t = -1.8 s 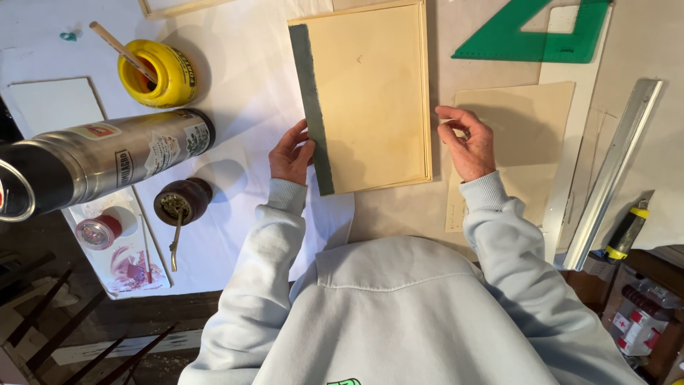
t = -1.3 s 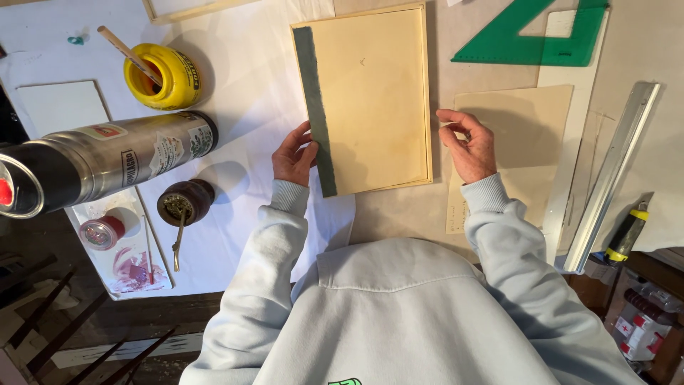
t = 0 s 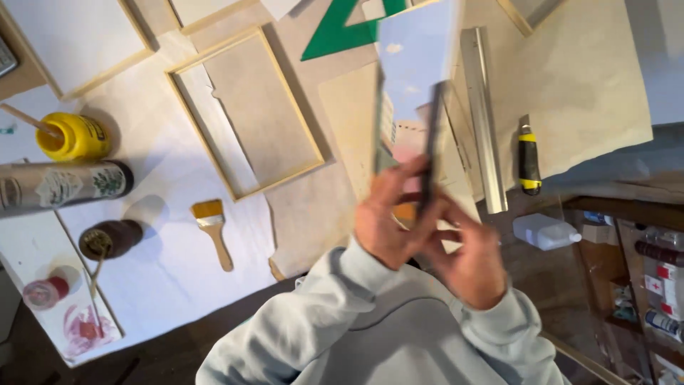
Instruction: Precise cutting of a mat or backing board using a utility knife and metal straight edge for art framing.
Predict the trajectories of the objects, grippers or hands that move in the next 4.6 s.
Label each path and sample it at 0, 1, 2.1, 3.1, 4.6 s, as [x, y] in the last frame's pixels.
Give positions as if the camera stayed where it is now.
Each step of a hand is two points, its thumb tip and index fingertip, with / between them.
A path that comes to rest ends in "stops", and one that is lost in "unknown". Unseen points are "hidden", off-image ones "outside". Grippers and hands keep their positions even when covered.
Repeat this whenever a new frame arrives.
painting of a street with a dog: [411, 112] [519, 138] [394, 144] [394, 136] [395, 129]
cream paper sheet: [353, 134] [359, 150] [275, 201] [294, 206] [321, 200]
left hand: [439, 202]/[419, 157] [323, 163]/[317, 156] [248, 259]/[238, 247] [265, 251]/[253, 235] [287, 234]/[277, 224]
right hand: [418, 230]/[427, 196] [570, 206]/[573, 173] [459, 188]/[452, 161] [458, 176]/[452, 147] [450, 167]/[454, 143]

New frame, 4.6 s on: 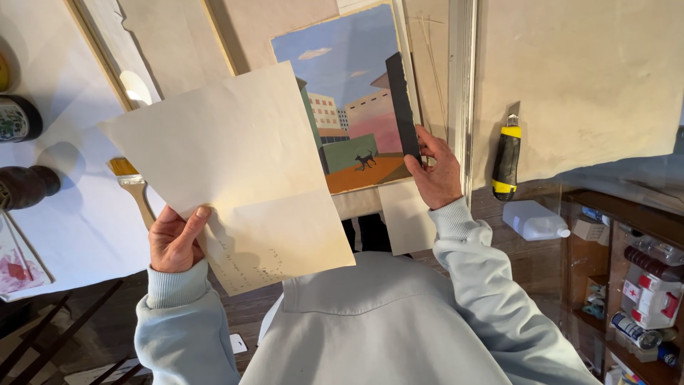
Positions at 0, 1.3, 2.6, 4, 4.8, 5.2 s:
cream paper sheet: [237, 180] [254, 179] [263, 172] [333, 100] [329, 81] [327, 84]
left hand: [202, 211]/[191, 198] [216, 207]/[206, 194] [227, 198]/[217, 184] [296, 118]/[288, 111] [381, 71]/[382, 26] [389, 74]/[378, 26]
right hand: [407, 157]/[419, 127] [404, 157]/[420, 129] [422, 172]/[417, 146] [414, 166]/[415, 148] [404, 147]/[407, 132] [404, 148]/[407, 132]

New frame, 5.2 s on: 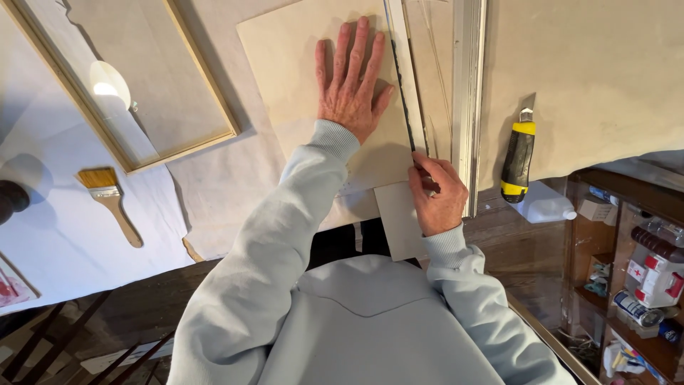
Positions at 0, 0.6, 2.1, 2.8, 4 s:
left hand: [394, 85]/[381, 34] [399, 86]/[380, 31] [399, 89]/[376, 36] [398, 91]/[377, 36] [412, 105]/[370, 38]
right hand: [411, 172]/[415, 155] [412, 172]/[415, 154] [417, 194]/[422, 178] [411, 184]/[412, 177] [432, 195]/[446, 182]

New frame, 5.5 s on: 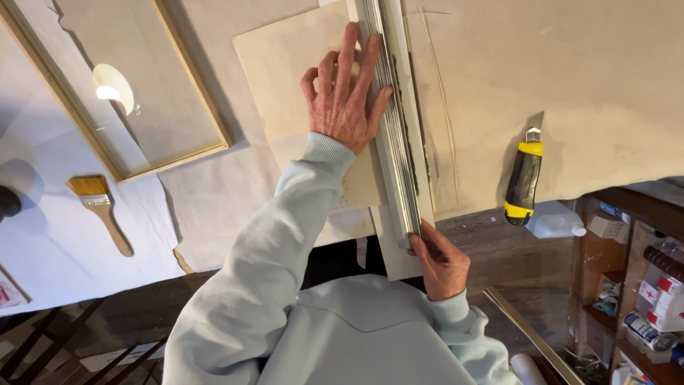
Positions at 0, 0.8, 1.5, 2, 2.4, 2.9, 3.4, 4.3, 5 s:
metal straight edge: [390, 112] [382, 104] [385, 96] [388, 93] [393, 110] [399, 114] [399, 111] [386, 102] [384, 95]
right hand: [412, 243]/[423, 221] [415, 238]/[423, 221] [414, 239]/[422, 225] [414, 239]/[423, 225] [420, 240]/[431, 226] [425, 237]/[436, 223] [424, 237]/[435, 222] [416, 239]/[425, 226] [413, 238]/[422, 225]

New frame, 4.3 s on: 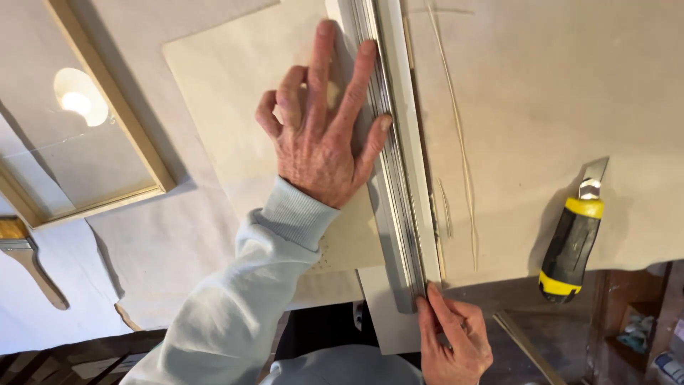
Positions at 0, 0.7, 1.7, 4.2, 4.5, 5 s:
metal straight edge: [383, 130] [380, 121] [386, 136] [401, 153] [395, 135] [396, 125]
left hand: [395, 108]/[372, 46] [392, 105]/[371, 44] [392, 102]/[367, 53] [403, 157]/[398, 49] [416, 167]/[396, 42] [425, 179]/[398, 30]
right hand: [421, 302]/[434, 289] [417, 299]/[429, 285] [424, 296]/[437, 284] [434, 316]/[444, 301] [433, 310]/[445, 296] [438, 293]/[452, 281]

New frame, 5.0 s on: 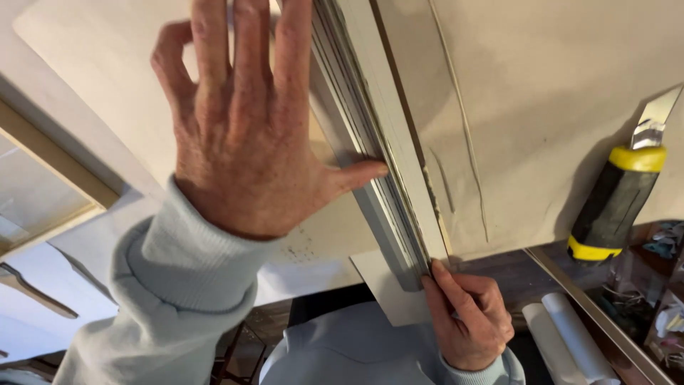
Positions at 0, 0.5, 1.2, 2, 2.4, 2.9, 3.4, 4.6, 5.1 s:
yellow and black utility knife: [622, 187] [622, 187] [622, 187] [622, 187] [622, 187] [622, 187] [622, 187] outside outside
left hand: [393, 160]/outside [386, 158]/outside [390, 174]/outside [387, 171]/outside [390, 164]/outside [391, 169]/outside [386, 167]/outside [379, 185]/outside [373, 164]/outside
right hand: [427, 277]/[440, 266] [429, 273]/[441, 260] [423, 285]/[434, 271] [418, 281]/[431, 267] [423, 283]/[435, 270] [427, 284]/[441, 271] [523, 289]/[576, 272] [299, 1]/outside [305, 5]/outside

